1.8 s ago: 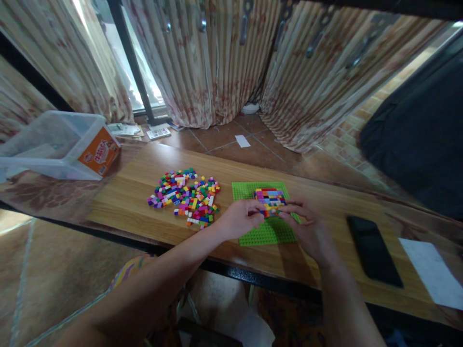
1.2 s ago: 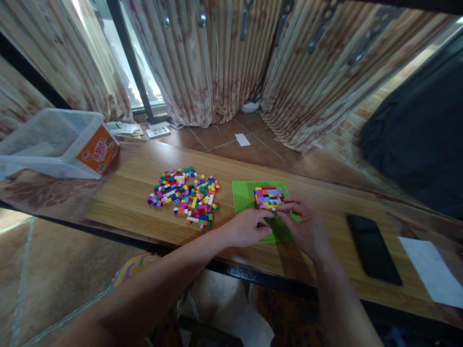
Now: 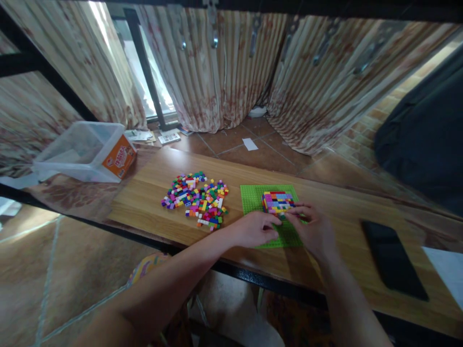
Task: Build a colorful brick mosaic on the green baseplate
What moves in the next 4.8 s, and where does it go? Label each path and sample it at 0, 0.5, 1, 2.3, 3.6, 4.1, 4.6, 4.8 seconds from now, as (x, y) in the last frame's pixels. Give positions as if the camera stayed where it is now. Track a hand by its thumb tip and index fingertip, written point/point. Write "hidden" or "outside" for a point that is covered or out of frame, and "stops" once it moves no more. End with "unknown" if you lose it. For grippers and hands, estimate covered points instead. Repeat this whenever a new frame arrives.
left hand: (275, 234)/(283, 228) (221, 213)/(228, 213) (249, 212)/(255, 209) (263, 221)/(271, 220) (270, 234)/(281, 221) (267, 221)/(272, 213) (268, 219)/(276, 204) (269, 220)/(275, 204)
right hand: (287, 213)/(286, 214) (291, 207)/(289, 210) (268, 212)/(266, 207) (292, 211)/(287, 208) (281, 211)/(281, 206) (288, 211)/(283, 207) (273, 219)/(266, 215) (275, 220)/(267, 216)

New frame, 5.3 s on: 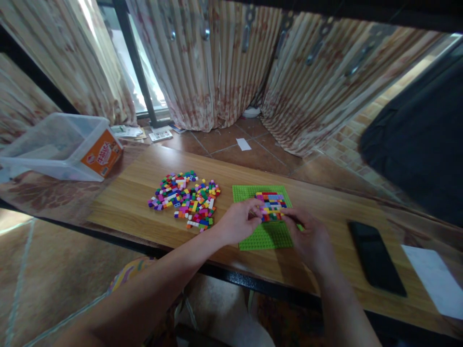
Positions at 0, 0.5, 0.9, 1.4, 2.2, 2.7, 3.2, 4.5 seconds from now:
small yellow brick: (282, 213) (272, 216) (273, 217) (272, 217) hidden hidden hidden hidden
long white brick: hidden hidden hidden hidden hidden hidden (228, 203) (258, 217)
left hand: (261, 221)/(268, 210) (264, 233)/(273, 226) (265, 235)/(274, 224) (265, 236)/(277, 224) (227, 203)/(234, 205) (212, 205)/(213, 203) (224, 205)/(224, 206) (260, 219)/(266, 206)
right hand: (284, 217)/(279, 214) (274, 219)/(272, 216) (276, 219)/(275, 214) (275, 216)/(276, 214) (281, 212)/(281, 211) (282, 210)/(281, 209) (282, 208)/(281, 208) (266, 219)/(261, 220)

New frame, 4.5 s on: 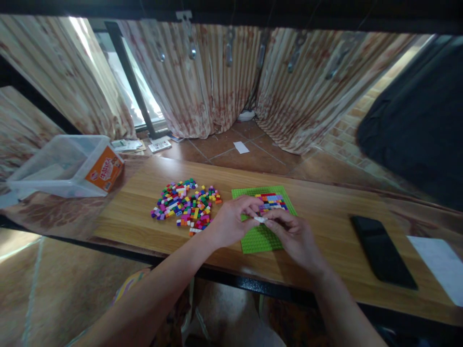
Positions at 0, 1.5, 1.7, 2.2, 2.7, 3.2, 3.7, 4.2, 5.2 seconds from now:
long white brick: (260, 220) hidden hidden hidden (223, 221) stops
small green brick: hidden (254, 211) (259, 212) (286, 208) hidden hidden hidden hidden hidden
left hand: (262, 222)/(266, 208) (255, 214)/(255, 211) (262, 214)/(260, 210) (257, 217)/(258, 215) (263, 229)/(269, 224) (265, 233)/(273, 223) (266, 234)/(274, 227) (267, 234)/(274, 225) (216, 218)/(225, 218)
right hand: (267, 221)/(263, 222) (256, 216)/(254, 208) (259, 216)/(256, 207) (287, 213)/(281, 206) (271, 218)/(268, 217) (273, 218)/(273, 220) (277, 214)/(277, 212) stops

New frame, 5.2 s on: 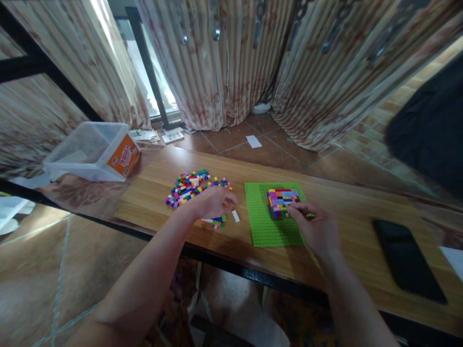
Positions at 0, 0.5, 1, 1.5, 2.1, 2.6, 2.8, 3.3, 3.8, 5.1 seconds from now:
small orange brick: hidden hidden (267, 209) (271, 212) (293, 207) hidden hidden hidden hidden hidden
left hand: (227, 209)/(236, 209) (225, 210)/(226, 213) (258, 212)/(263, 214) (268, 213)/(268, 216) (262, 214)/(269, 215) (268, 224)/(279, 218) (269, 226)/(280, 217) (270, 226)/(282, 215) (270, 226)/(281, 218) (272, 219)/(275, 211)
right hand: (290, 207)/(290, 208) (294, 204)/(292, 207) (269, 214)/(267, 209) (275, 215)/(272, 217) (296, 209)/(292, 204) (282, 213)/(278, 210) (282, 212)/(279, 210) (284, 210)/(284, 205) (284, 210)/(285, 204) (296, 210)/(293, 206)

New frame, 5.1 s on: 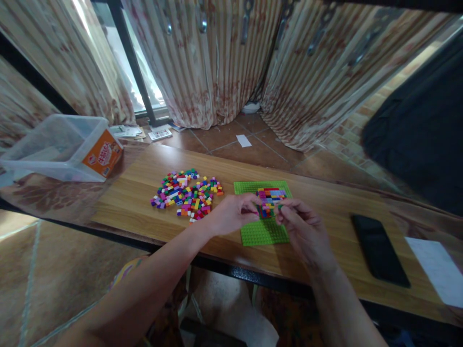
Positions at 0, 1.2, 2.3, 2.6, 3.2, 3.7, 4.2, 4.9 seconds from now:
left hand: (260, 219)/(263, 210) (263, 224)/(269, 222) (261, 226)/(267, 217) (260, 226)/(267, 216) (261, 225)/(267, 219) (263, 216)/(261, 220) (269, 210)/(268, 207) (259, 212)/(265, 210)
right hand: (283, 209)/(280, 205) (266, 213)/(261, 209) (270, 209)/(271, 208) (271, 208)/(270, 209) (271, 209)/(270, 209) (276, 208)/(273, 207) (267, 213)/(261, 208) (277, 209)/(272, 207)

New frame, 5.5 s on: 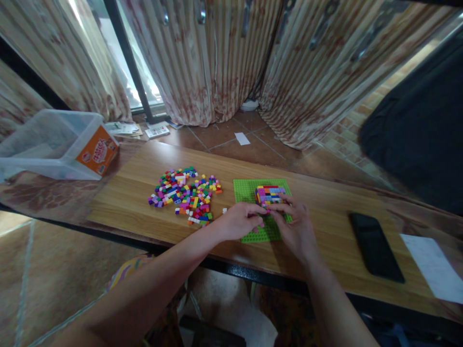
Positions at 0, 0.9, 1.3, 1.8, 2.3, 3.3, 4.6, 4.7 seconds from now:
left hand: (261, 221)/(270, 216) (263, 223)/(272, 219) (241, 206)/(247, 206) (216, 193)/(218, 195) (261, 212)/(261, 211) (248, 215)/(254, 217) (257, 222)/(265, 216) (257, 223)/(265, 216)

